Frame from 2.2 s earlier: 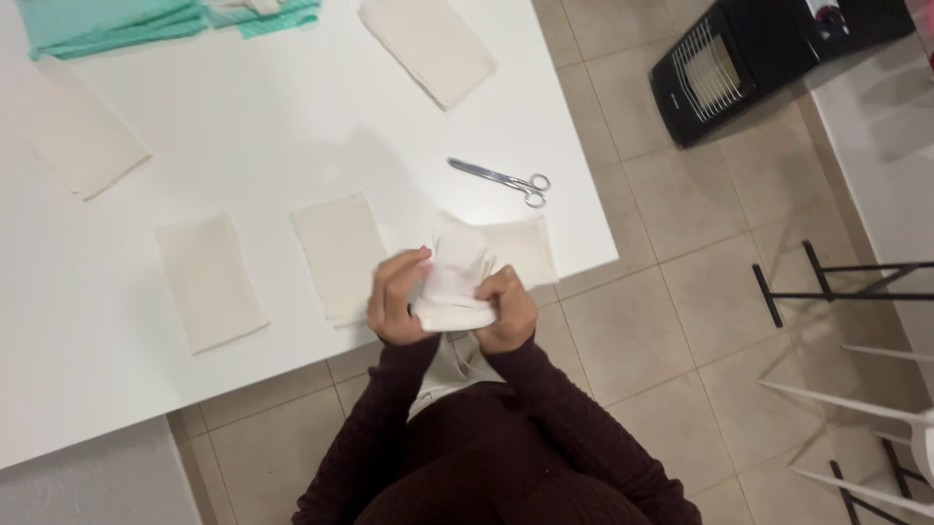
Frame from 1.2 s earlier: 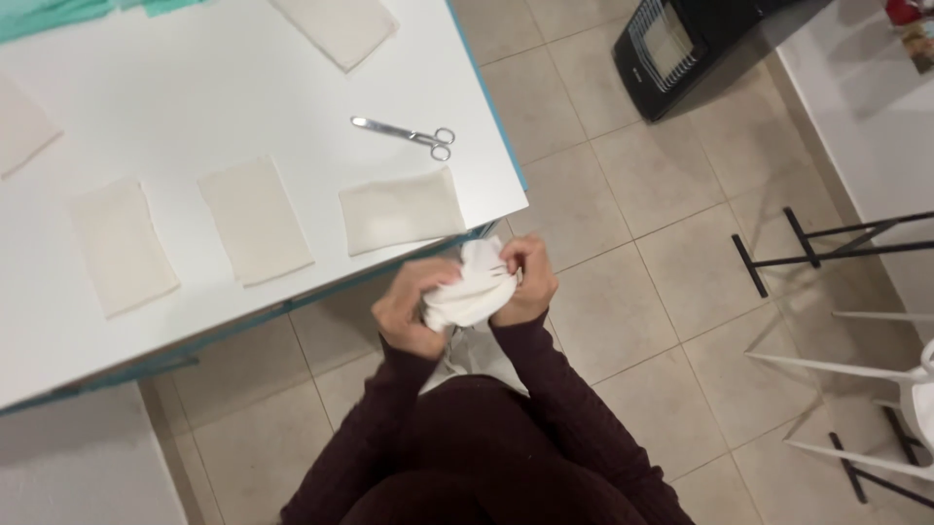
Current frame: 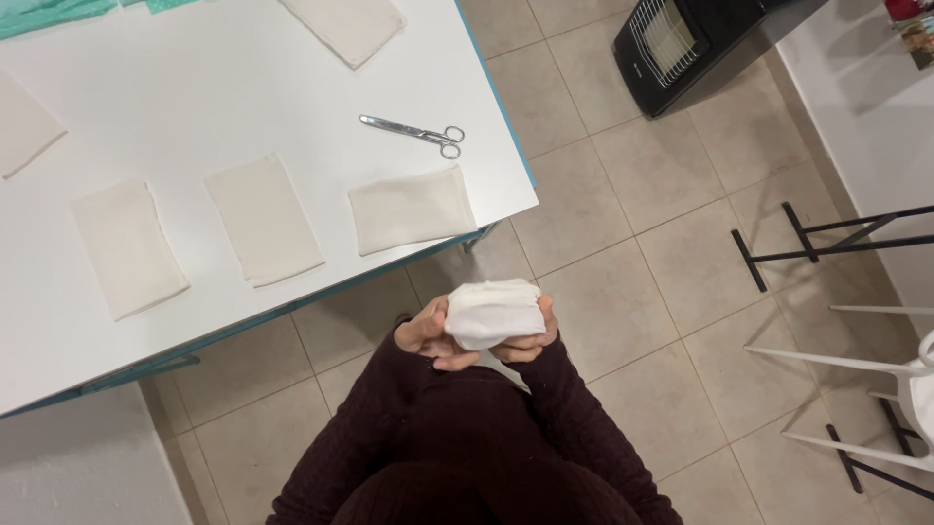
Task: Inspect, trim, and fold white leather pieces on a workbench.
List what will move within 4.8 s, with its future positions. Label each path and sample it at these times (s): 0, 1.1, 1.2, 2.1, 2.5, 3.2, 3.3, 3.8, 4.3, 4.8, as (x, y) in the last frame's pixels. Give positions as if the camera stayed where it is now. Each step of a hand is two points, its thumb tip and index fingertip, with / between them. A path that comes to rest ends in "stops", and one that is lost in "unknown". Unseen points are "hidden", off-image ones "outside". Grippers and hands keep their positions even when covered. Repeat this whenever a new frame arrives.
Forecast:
white leather piece: (493, 314) (486, 304) (488, 307) (468, 323) (477, 317) (477, 285) (470, 272) (443, 281) (443, 285) (481, 293)
left hand: (435, 312)/(489, 311) (433, 304)/(486, 286) (437, 302)/(503, 283) (456, 303)/(451, 296) (473, 299)/(473, 273) (399, 254)/(410, 253) (392, 249)/(406, 245) (397, 231)/(392, 229) (392, 265)/(379, 256) (478, 298)/(469, 282)
right hand: (554, 288)/(480, 297) (442, 290)/(409, 299) (419, 286)/(383, 301) (517, 284)/(511, 303) (486, 307)/(495, 327) (568, 264)/(555, 268) (561, 251)/(549, 261) (504, 278)/(508, 272) (507, 273)/(511, 270) (478, 294)/(504, 278)

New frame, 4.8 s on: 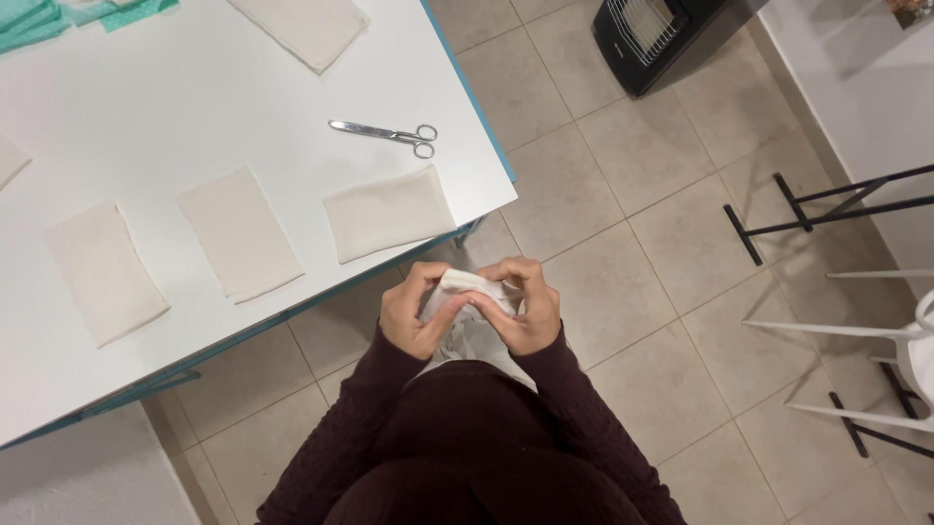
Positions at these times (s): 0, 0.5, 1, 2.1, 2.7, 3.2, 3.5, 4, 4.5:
white leather piece: (470, 293) (435, 302) (456, 311) (448, 320) (408, 273) (374, 248) (378, 248) (397, 196) (397, 196)
white leather piece: (239, 235) (239, 235) (239, 235) (239, 235) (239, 235) (239, 235) (239, 235) (239, 235) (220, 202)
left hand: (467, 298)/(458, 282) (396, 274)/(402, 276) (402, 310)/(405, 303) (425, 317)/(420, 312) (310, 232)/(325, 235) (294, 213)/(286, 221) (282, 227)/(265, 218) (229, 277)/(229, 276) (193, 233)/(177, 209)
right hand: (467, 294)/(493, 278) (473, 320)/(485, 310) (503, 293)/(503, 293) (409, 345)/(416, 281) (423, 232)/(425, 243) (396, 198)/(409, 208) (396, 204)/(411, 201) (331, 223)/(332, 206) (213, 227)/(205, 226)

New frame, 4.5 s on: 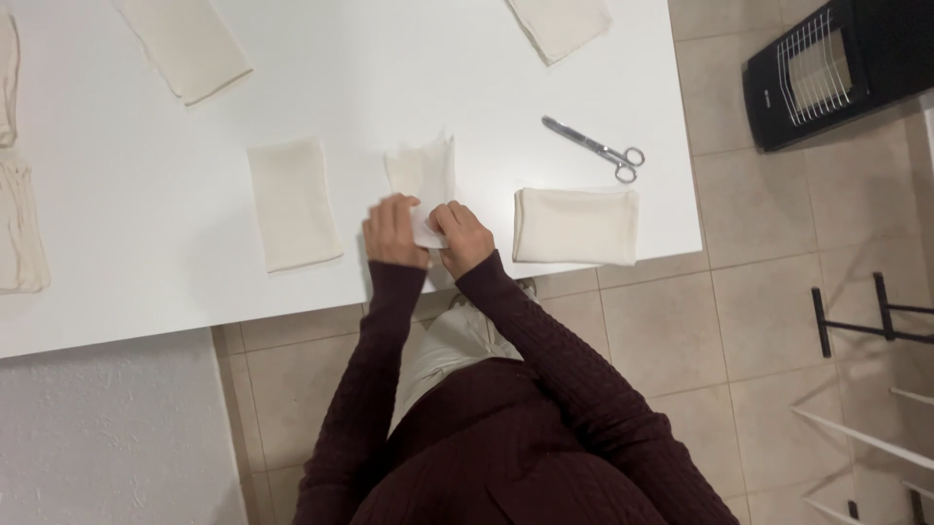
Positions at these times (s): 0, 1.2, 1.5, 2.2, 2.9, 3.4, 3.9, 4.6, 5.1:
white leather piece: (422, 190) (669, 306) (686, 335) (688, 359) (703, 367) (698, 371) (688, 374) (711, 355) (684, 351)
left hand: (412, 225)/(414, 203) (687, 314)/(672, 325) (752, 301)/(746, 308) (713, 378)/(715, 386) (727, 378)/(742, 368) (733, 403)/(740, 400) (728, 347)/(742, 366) (767, 390)/(758, 359) (753, 374)/(746, 380)
right hand: (437, 227)/(439, 228) (732, 321)/(754, 339) (755, 379)/(761, 403) (755, 361)/(761, 339) (811, 376)/(799, 419) (791, 367)/(786, 415) (794, 397)/(771, 423) (798, 375)/(773, 387) (755, 358)/(761, 345)

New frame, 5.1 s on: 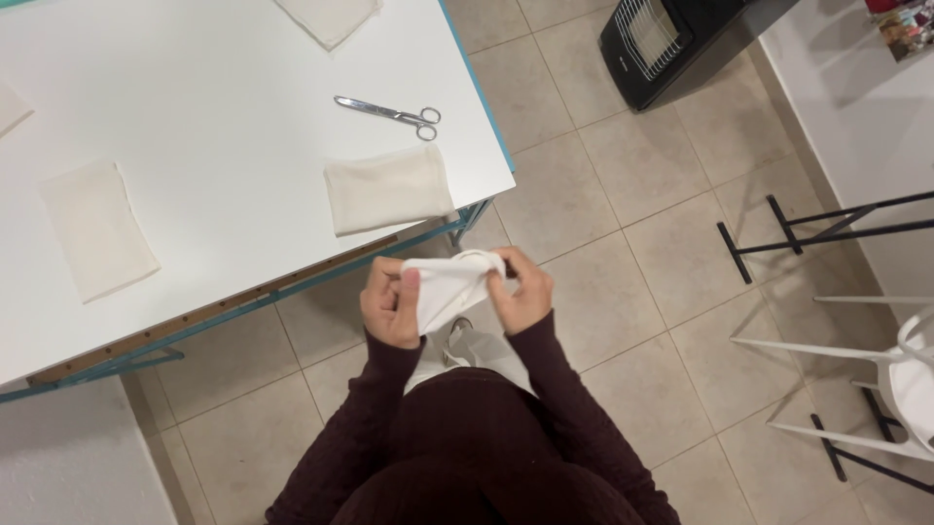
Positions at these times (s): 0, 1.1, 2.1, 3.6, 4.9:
white leather piece: (450, 286) (462, 291) (464, 302) (495, 286) (365, 286)
left hand: (407, 269)/(418, 280) (372, 265)/(383, 266) (456, 275)/(466, 248) (442, 296)/(432, 292) (333, 278)/(332, 274)
right hand: (488, 270)/(484, 255) (558, 248)/(532, 276) (582, 238)/(547, 224) (580, 248)/(575, 251) (397, 249)/(387, 266)

